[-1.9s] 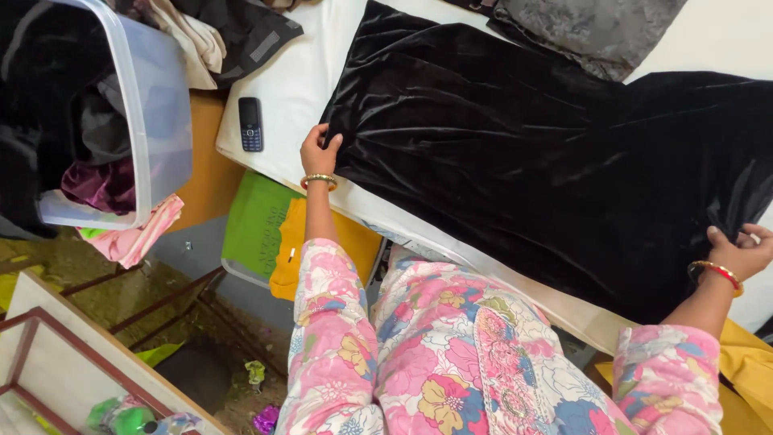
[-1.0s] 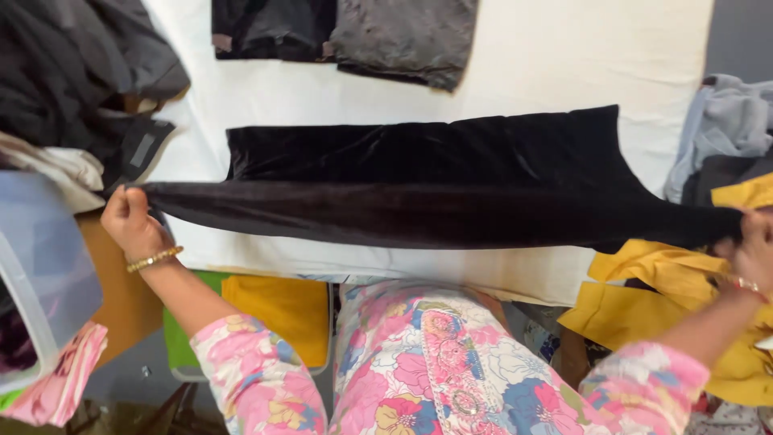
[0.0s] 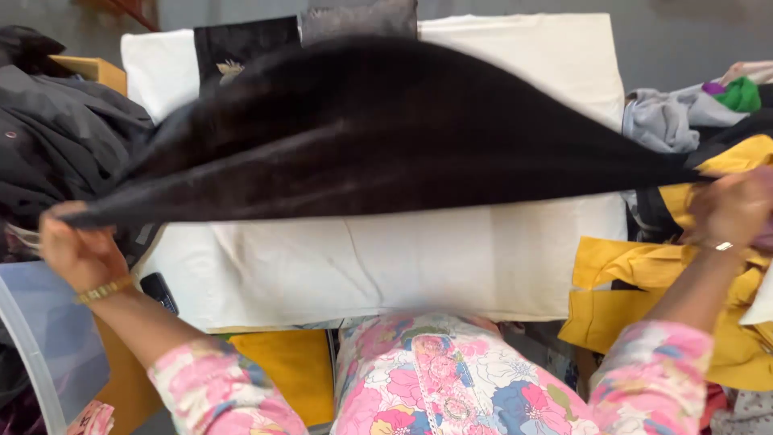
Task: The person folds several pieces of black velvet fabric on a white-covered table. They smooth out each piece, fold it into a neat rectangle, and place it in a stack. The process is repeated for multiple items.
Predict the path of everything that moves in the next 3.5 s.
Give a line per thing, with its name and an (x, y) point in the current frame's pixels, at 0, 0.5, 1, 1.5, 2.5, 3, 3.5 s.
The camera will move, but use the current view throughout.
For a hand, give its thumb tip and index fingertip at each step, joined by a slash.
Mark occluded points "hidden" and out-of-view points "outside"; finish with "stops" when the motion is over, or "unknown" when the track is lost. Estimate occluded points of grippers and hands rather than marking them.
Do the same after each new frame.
long black velvet dress: (386, 133) (400, 225) (395, 186) (406, 91) (391, 200) (397, 236) (384, 246)
left hand: (49, 229)/(79, 226) (191, 310)/(193, 309) (145, 196)/(148, 201) (95, 121)/(92, 125) (198, 274)/(187, 270) (266, 208)/(266, 182) (198, 220)/(199, 215)
right hand: (722, 182)/(701, 198) (580, 276)/(580, 276) (647, 171)/(652, 174) (772, 103)/(766, 106) (556, 267)/(561, 262) (555, 176)/(557, 169) (537, 154)/(519, 144)

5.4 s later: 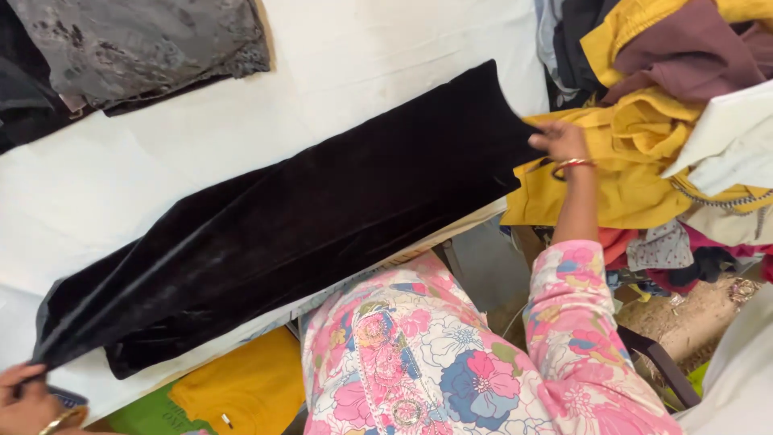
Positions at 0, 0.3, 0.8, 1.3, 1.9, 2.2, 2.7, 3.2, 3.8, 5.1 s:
long black velvet dress: (302, 224) (306, 226) (324, 206) (338, 188) (291, 125) (233, 68) (278, 152) (281, 160) (278, 157) (303, 164)
left hand: (35, 347)/(27, 335) (78, 384)/(71, 375) (116, 339)/(103, 344) (124, 298)/(125, 307) outside outside (94, 307)/(54, 315) (73, 310)/(36, 319) (103, 291)/(85, 306) (244, 130)/(221, 106)
right hand: (530, 140)/(535, 127) (529, 169)/(539, 158) (517, 167)/(533, 155) (532, 141)/(538, 122) outside outside (482, 108)/(498, 89) (536, 37)/(547, 29) (478, 103)/(500, 89) (459, 63)/(482, 23)

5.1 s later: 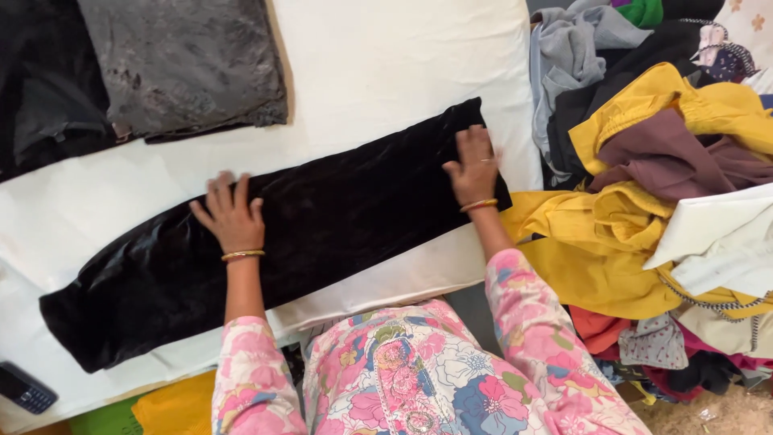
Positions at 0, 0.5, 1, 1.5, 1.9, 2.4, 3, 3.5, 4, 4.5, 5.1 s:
long black velvet dress: (302, 227) (302, 227) (302, 227) (302, 227) (287, 226) (350, 198) (348, 195) (344, 205) (341, 202) (279, 223) (269, 232)
left hand: (255, 194)/(240, 173) (338, 205)/(335, 177) (263, 246)/(232, 226) (111, 331)/(63, 353) (106, 309)/(95, 304) (316, 275)/(291, 247) (275, 244)/(266, 223) (320, 242)/(302, 211) (318, 240)/(298, 211) (228, 239)/(256, 230) (247, 266)/(219, 235)
right hand: (451, 157)/(472, 128) (399, 184)/(402, 148) (434, 155)/(446, 126) (292, 266)/(277, 246) (283, 282)/(271, 269) (316, 225)/(316, 208) (304, 233)/(307, 202) (451, 186)/(463, 172) (460, 183)/(474, 165) (259, 300)/(243, 254) (241, 270)/(230, 263)

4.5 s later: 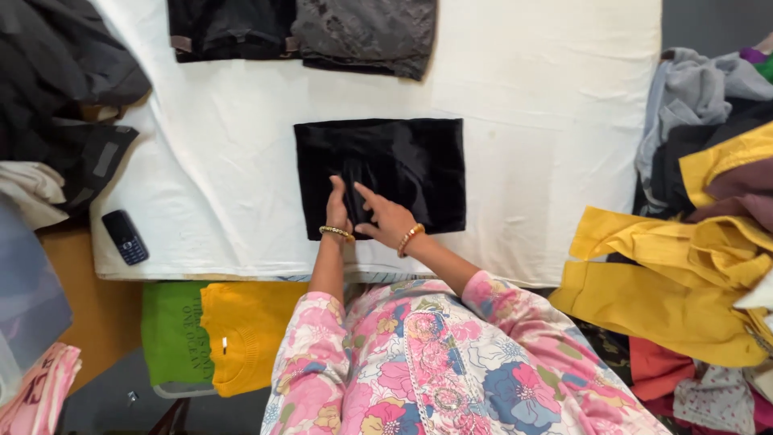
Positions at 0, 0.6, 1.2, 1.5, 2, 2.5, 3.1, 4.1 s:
long black velvet dress: (384, 175) (377, 178) (367, 183) (368, 182) (362, 188) (378, 82) (372, 13) outside
left hand: (335, 177)/(358, 178) (344, 206)/(327, 172) (356, 229)/(334, 182) (318, 217)/(290, 190) (326, 227)/(316, 217) (301, 60)/(291, 27) (318, 82)/(328, 71) (371, 35)/outside
right hand: (361, 230)/(361, 185) (356, 197)/(351, 187) (358, 157)/(342, 146) (327, 147)/(314, 125) (344, 157)/(313, 125) (463, 31)/(474, 1) (425, 95)/(413, 81) (386, 34)/outside

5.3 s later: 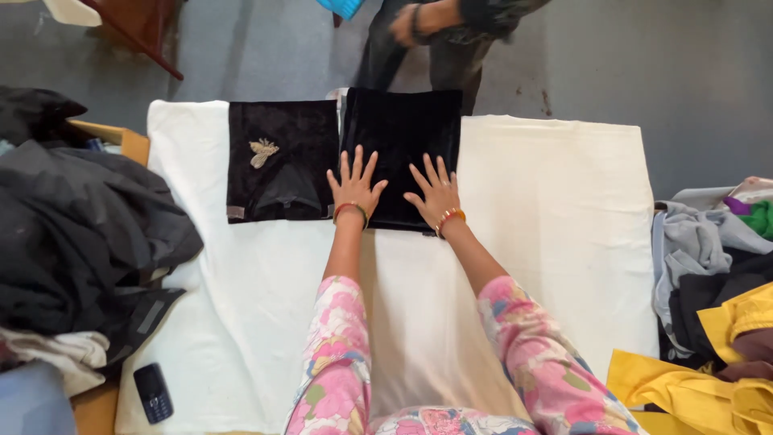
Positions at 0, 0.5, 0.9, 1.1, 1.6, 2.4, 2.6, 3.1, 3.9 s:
black velvet skirt with satin stripes and trim: hidden outside outside outside (147, 359) (538, 263) (526, 277) (515, 259) (533, 297)
left hand: (385, 180)/(375, 151) (304, 361)/(297, 330) outside outside (335, 329)/(332, 310) (449, 362)/(439, 300) (430, 324)/(416, 278) (439, 322)/(442, 283) (419, 287)/(425, 271)
right hand: (404, 195)/(411, 164) (455, 293)/(458, 265) (461, 275)/(465, 250) (462, 280)/(466, 254) (424, 313)/(422, 275) (433, 331)/(421, 330) (410, 356)/(407, 342) (445, 316)/(459, 292) (667, 313)/(690, 289)

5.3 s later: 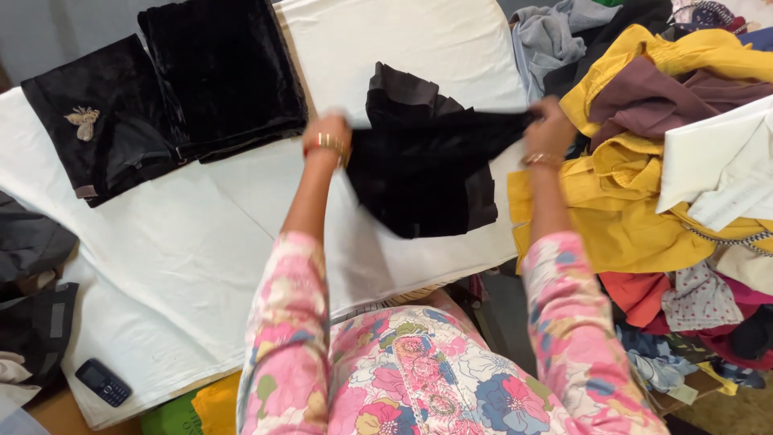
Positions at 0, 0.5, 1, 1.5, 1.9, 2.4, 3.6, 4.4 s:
black velvet skirt with satin stripes and trim: (425, 157) (557, 38) (373, 142) (366, 137) (368, 145) (364, 155) (350, 148) outside
left hand: (343, 122)/(342, 121) outside (234, 202)/(227, 189) (329, 235)/(304, 226) (331, 267)/(326, 266) (320, 280)/(311, 282) (258, 265)/(254, 262) outside
right hand: (541, 116)/(534, 106) (668, 159)/(661, 158) (372, 286)/(360, 278) (476, 173)/(502, 148) (494, 187)/(505, 176) (495, 189)/(504, 183) (503, 211)/(494, 186) outside

